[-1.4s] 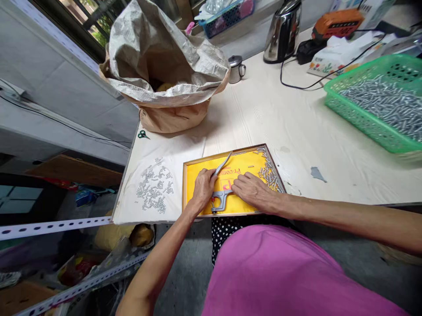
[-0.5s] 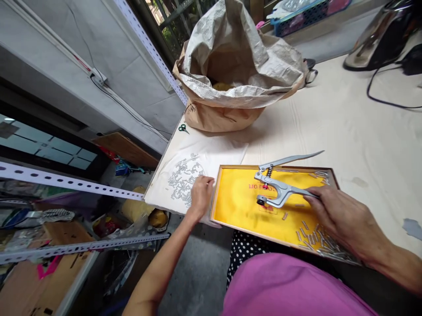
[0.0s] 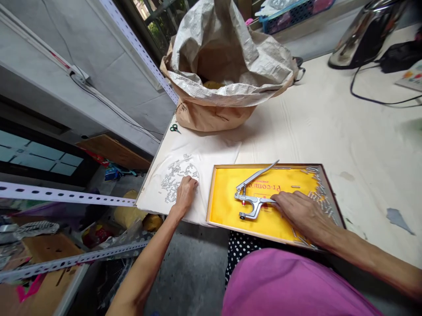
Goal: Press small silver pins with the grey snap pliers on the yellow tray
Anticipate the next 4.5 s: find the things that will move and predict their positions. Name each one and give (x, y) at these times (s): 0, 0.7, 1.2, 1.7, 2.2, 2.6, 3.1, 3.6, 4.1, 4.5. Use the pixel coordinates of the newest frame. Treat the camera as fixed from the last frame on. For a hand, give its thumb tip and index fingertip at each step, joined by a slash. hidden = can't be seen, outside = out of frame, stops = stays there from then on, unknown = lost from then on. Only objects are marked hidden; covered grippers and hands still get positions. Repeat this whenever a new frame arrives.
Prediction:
small silver pin: (197, 183) (240, 208) (247, 213) (247, 214) (246, 215) hidden hidden hidden (241, 215) (241, 215)
left hand: (195, 184)/(198, 186) (242, 207)/(237, 211) (252, 208)/(242, 214) (252, 213)/(243, 217) (250, 213)/(241, 219) (265, 210)/(263, 188) (267, 202)/(265, 199) (249, 181)/(254, 176) (191, 182)/(192, 184) (210, 185)/(211, 186)
right hand: (276, 205)/(275, 209) (276, 204)/(269, 206) (276, 205)/(270, 207) (268, 211)/(266, 191) (269, 207)/(267, 184) (268, 206)/(266, 192) (273, 196)/(273, 199) (273, 204)/(273, 207) (290, 205)/(286, 208) (284, 200)/(280, 204)

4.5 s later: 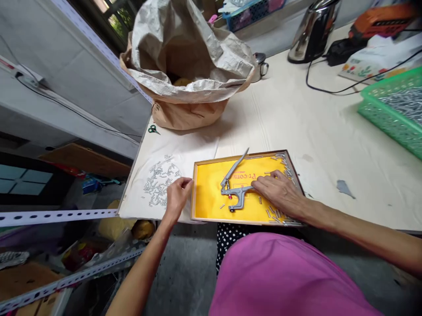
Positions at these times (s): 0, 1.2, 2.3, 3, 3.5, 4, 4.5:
grey snap pliers: (238, 189) (239, 190) (241, 192) (242, 188) (233, 192) (255, 166) (256, 169)
small silver pin: (192, 181) (250, 199) hidden hidden hidden (241, 208) (241, 208)
left hand: (192, 182)/(193, 183) (240, 200)/(230, 208) (243, 198)/(238, 181) (244, 191)/(241, 182) (224, 171)/(226, 166) (215, 212)/(214, 215) (205, 192)/(201, 186)
right hand: (258, 187)/(256, 191) (252, 195)/(241, 168) (247, 194)/(242, 180) (250, 184)/(247, 184) (249, 189)/(249, 193) (277, 171)/(273, 171) (280, 175)/(275, 173)

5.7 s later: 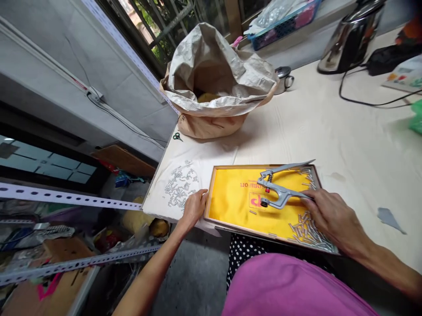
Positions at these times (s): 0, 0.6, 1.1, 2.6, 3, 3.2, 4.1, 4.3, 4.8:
grey snap pliers: (282, 189) (248, 197) (247, 199) (247, 202) (247, 202) (247, 201) (255, 203) (257, 199) (249, 200)
small silver pin: hidden hidden (197, 178) (237, 211) (238, 213) (238, 214) hidden hidden (251, 221)
left hand: (205, 194)/(206, 191) (195, 180)/(196, 181) (196, 180)/(199, 181) (239, 210)/(236, 215) (241, 213)/(237, 216) (243, 213)/(238, 218) (259, 209)/(256, 184) (257, 206)/(254, 190) (252, 197)/(249, 184)
right hand: (303, 203)/(298, 198) (266, 199)/(265, 202) (267, 202)/(264, 205) (271, 209)/(257, 204) (266, 207)/(261, 204) (260, 207)/(254, 184) (259, 209)/(256, 188) (261, 201)/(262, 192) (259, 203)/(257, 195)

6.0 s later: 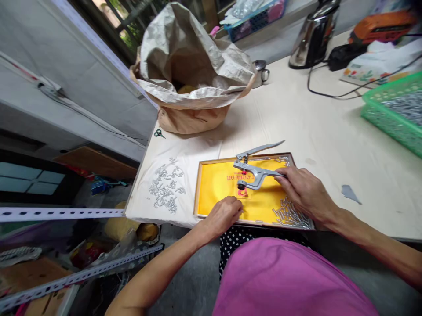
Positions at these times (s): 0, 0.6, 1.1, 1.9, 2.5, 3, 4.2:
grey snap pliers: (257, 169) (263, 164) (243, 182) (241, 189) (242, 191) stops
left hand: (239, 212)/(240, 215) (187, 169)/(191, 171) (177, 177)/(181, 178) (237, 197)/(232, 202) (236, 203)/(234, 206) (234, 203)/(232, 207) (245, 188)/(244, 177)
right hand: (277, 179)/(274, 178) (283, 179)/(280, 172) (260, 189)/(258, 186) (262, 190)/(258, 194) (254, 195)/(254, 188) (253, 194)/(250, 175) (255, 192)/(250, 188)

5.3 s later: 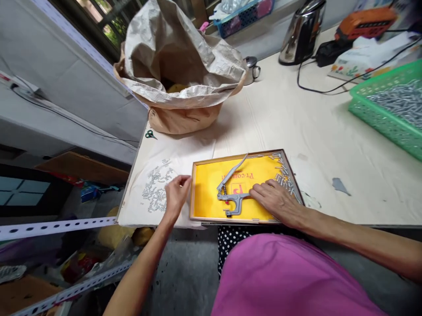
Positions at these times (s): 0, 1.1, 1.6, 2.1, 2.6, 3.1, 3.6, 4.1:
grey snap pliers: (236, 195) (238, 193) (238, 195) (238, 194) (239, 193) (247, 191) (246, 192) (238, 195)
small silver pin: (191, 178) (228, 204) (231, 208) (231, 208) (230, 208) hidden hidden hidden
left hand: (191, 180)/(192, 180) (231, 204)/(227, 210) (235, 206)/(224, 214) (234, 207)/(226, 215) (232, 205)/(225, 214) (252, 196)/(247, 177) (250, 194)/(244, 185) (227, 172)/(226, 169)
right hand: (256, 195)/(253, 199) (255, 191)/(256, 195) (254, 196)/(254, 192) (255, 198)/(238, 170) (254, 197)/(247, 177) (254, 198)/(252, 180) (253, 190)/(252, 187) (258, 193)/(256, 196)

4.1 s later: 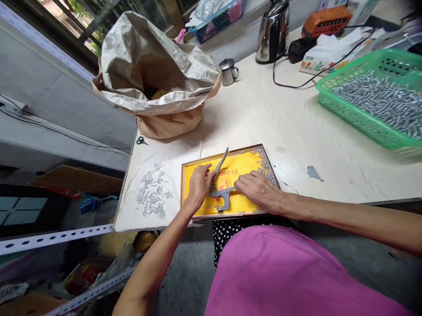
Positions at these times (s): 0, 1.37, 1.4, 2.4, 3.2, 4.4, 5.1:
grey snap pliers: (224, 191) (226, 182) (225, 183) (222, 190) stops
left hand: (213, 171)/(212, 168) (166, 184)/(170, 186) (166, 184)/(170, 186) (217, 198)/(213, 204) (219, 202)/(215, 208) stops
right hand: (241, 187)/(240, 191) (244, 185)/(243, 183) (243, 185)/(242, 184) (238, 188)/(237, 191) (233, 193)/(223, 170) (234, 194)/(227, 176) (236, 198)/(226, 174)

